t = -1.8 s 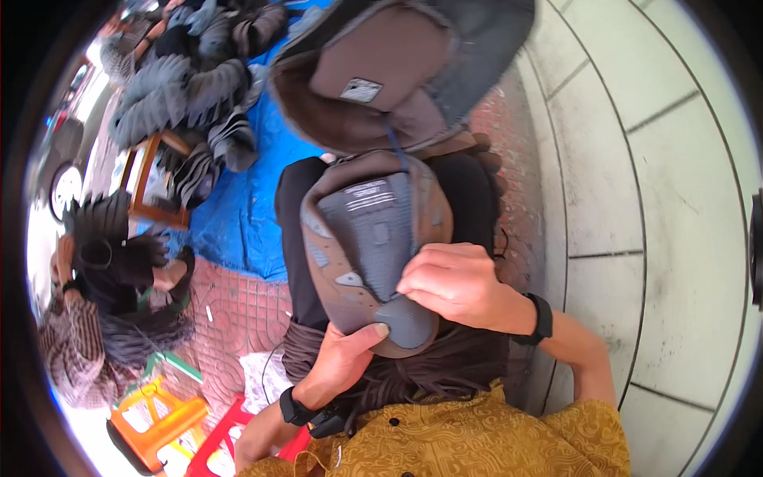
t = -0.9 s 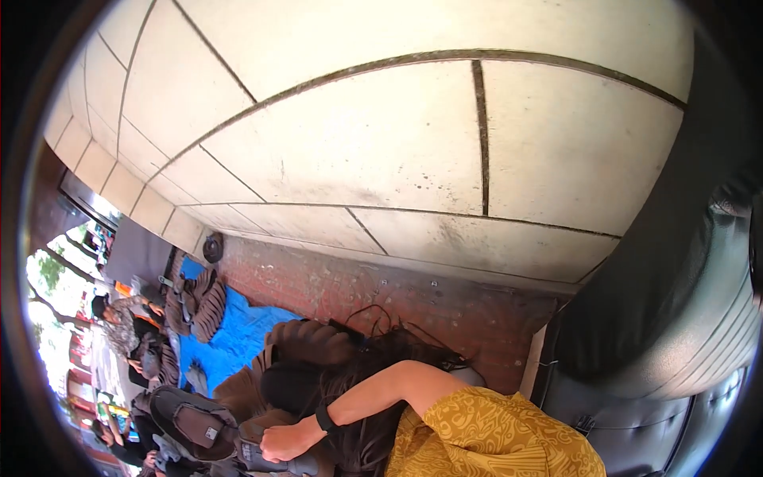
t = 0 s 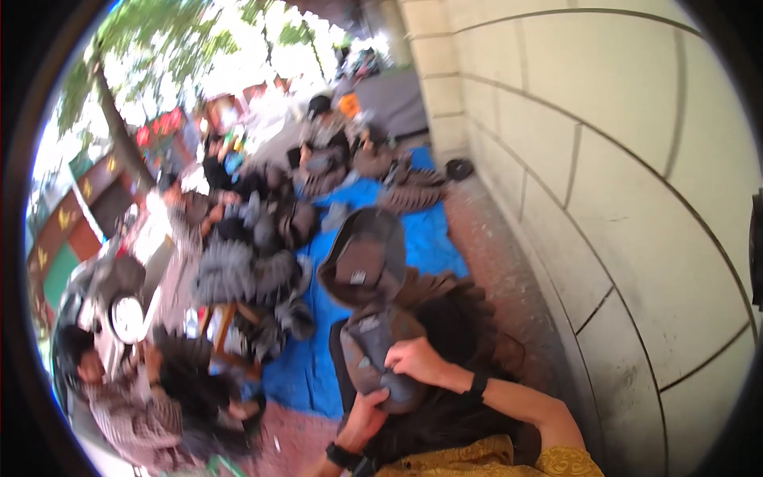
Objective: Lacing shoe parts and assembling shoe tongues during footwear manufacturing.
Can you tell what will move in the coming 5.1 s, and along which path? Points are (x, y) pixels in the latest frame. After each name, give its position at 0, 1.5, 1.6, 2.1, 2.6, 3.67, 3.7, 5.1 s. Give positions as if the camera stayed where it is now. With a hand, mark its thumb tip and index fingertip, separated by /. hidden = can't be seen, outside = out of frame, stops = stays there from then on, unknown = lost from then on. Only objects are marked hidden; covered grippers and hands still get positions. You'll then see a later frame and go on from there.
brown and gray shoe upper: (384, 352) (402, 356) (397, 353) (383, 349) stops
brown shoelace: hidden hidden hidden (371, 382) (386, 371) (392, 346) (392, 345) (359, 379)
left hand: (387, 391)/(384, 368) (413, 399)/(417, 391) (406, 406)/(408, 400) (347, 402)/(347, 394) (137, 395)/(140, 384) (192, 227)/(201, 222) (190, 215)/(199, 210) (61, 254)/(65, 245)
right hand: (397, 370)/(390, 365) (389, 390)/(372, 383) (368, 400)/(352, 393) (392, 389)/(381, 375) (473, 324)/(473, 321) (537, 111)/(533, 90) (534, 98)/(529, 77) (487, 11)/outside

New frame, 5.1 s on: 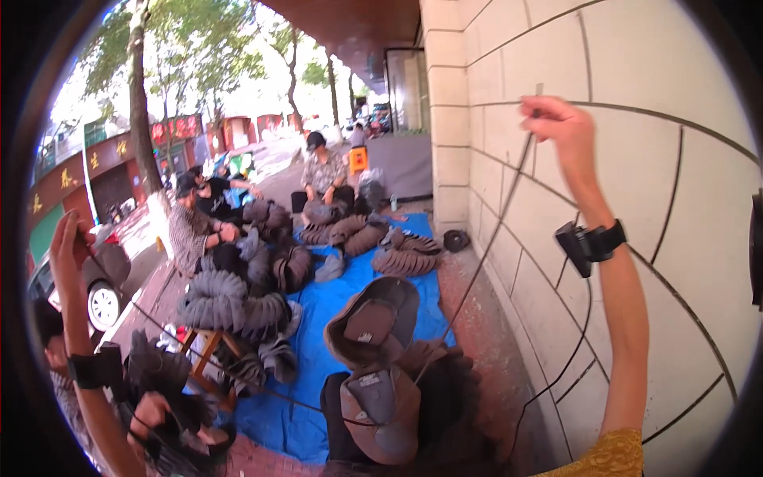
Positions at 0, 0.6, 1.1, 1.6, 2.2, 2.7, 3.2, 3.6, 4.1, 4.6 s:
brown shoelace: (381, 423) (377, 416) (379, 427) (378, 426) (367, 422) stops
left hand: (72, 220)/(78, 212) (260, 386)/(267, 384) (371, 435)/(369, 429) (372, 434)/(369, 431) (359, 429)/(356, 425) (360, 431)/(358, 427) (359, 431)/(355, 427) (357, 429)/(354, 425) (359, 430)/(356, 426) (361, 428)/(359, 429)
right hand: (530, 122)/(523, 101) (513, 293)/(505, 286) (391, 434)/(375, 416) (382, 429)/(371, 413) (361, 412)/(354, 403) stops

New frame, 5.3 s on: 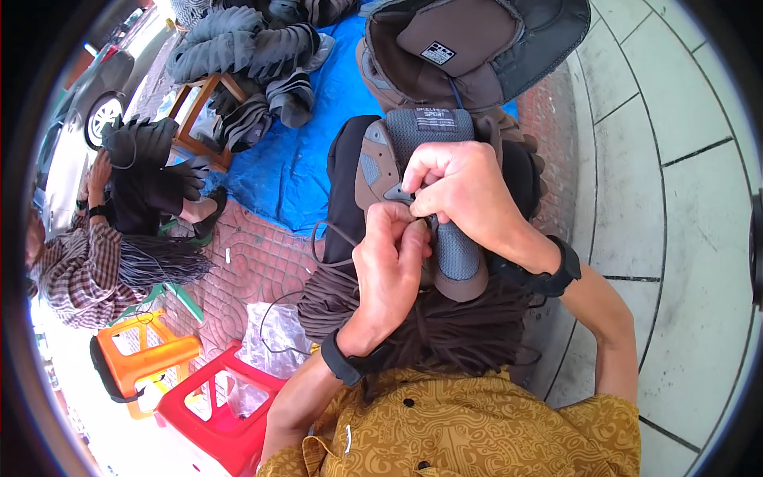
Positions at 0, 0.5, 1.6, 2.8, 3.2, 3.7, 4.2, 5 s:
brown shoelace: (427, 222) (429, 225) (429, 227) (418, 235) (415, 237) (415, 245) stops
left hand: (412, 224)/(411, 216) (417, 236)/(413, 224) (405, 236)/(408, 199) (407, 246)/(396, 234) (406, 247)/(393, 245) (409, 256)/(392, 255) stops
right hand: (422, 202)/(413, 189) (424, 203)/(423, 195) (433, 212)/(429, 202) (427, 218)/(423, 221) (432, 228)/(424, 224) (427, 237)/(433, 230) (437, 247)/(438, 239) (426, 244)/(434, 243)

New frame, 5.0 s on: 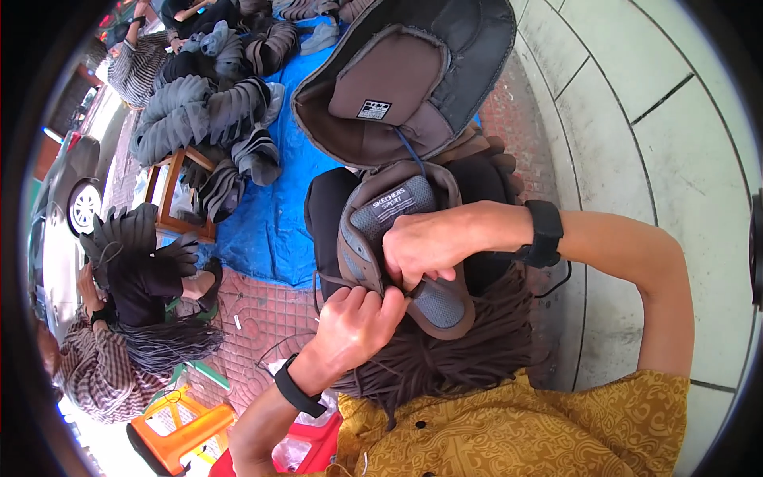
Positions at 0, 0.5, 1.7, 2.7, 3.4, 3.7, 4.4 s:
brown shoelace: (409, 292) (407, 289) (424, 275) (438, 264) (431, 259) (442, 255) (443, 260)
left hand: (402, 300)/(386, 309) (397, 299)/(388, 303) (405, 285)/(399, 274) (433, 248)/(421, 246) (424, 249)/(414, 248) (434, 252)/(425, 253) (438, 250)/(431, 254)
right hand: (414, 287)/(421, 282) (412, 278)/(422, 267) (443, 251)/(438, 246) (453, 273)/(448, 266) (440, 261)/(447, 257) (450, 260)/(457, 261) (441, 263)/(448, 254)

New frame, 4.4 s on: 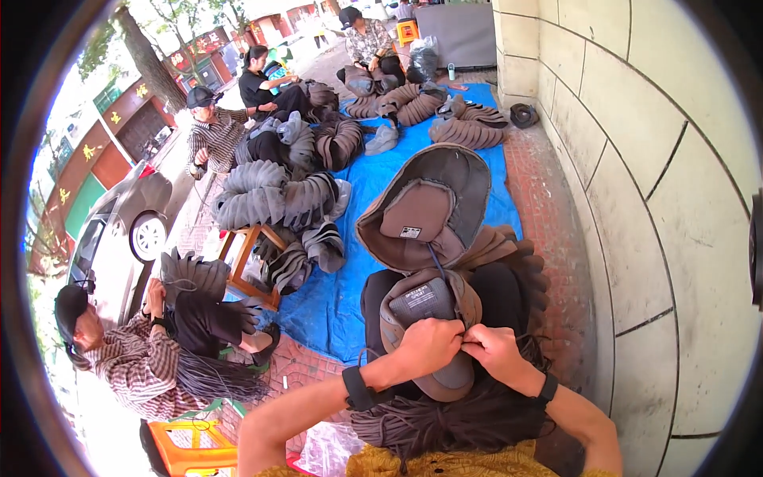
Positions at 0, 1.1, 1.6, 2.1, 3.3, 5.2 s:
brown shoelace: (463, 342) (454, 340) (445, 348) (448, 337) (433, 349) (437, 341)
left hand: (459, 334)/(455, 338) (450, 335)/(446, 332) (446, 344)/(439, 344) (445, 335)/(437, 334) (428, 324)/(433, 319) (250, 326)/(257, 329)
right hand: (461, 345)/(467, 338) (465, 344)/(470, 340) (460, 344)/(465, 340) (458, 340)/(464, 337) (434, 354)/(434, 344) (556, 231)/(555, 226)

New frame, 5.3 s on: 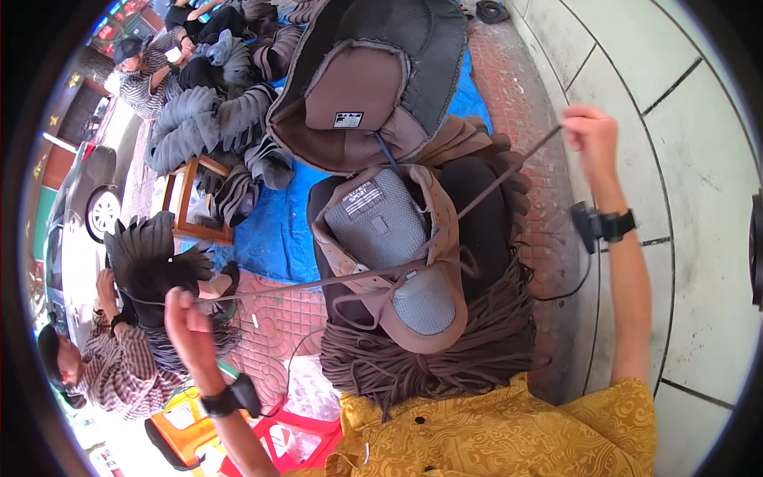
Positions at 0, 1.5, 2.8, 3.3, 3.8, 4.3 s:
left hand: (170, 297)/(177, 296) (322, 323)/(325, 317) (255, 295)/(265, 286) (151, 284)/(150, 267) (131, 310)/(132, 302) (164, 285)/(170, 277)
right hand: (565, 120)/(562, 115) (483, 217)/(490, 210) (543, 152)/(542, 166) (628, 119)/(618, 109) (669, 134)/(663, 127) (627, 132)/(621, 122)

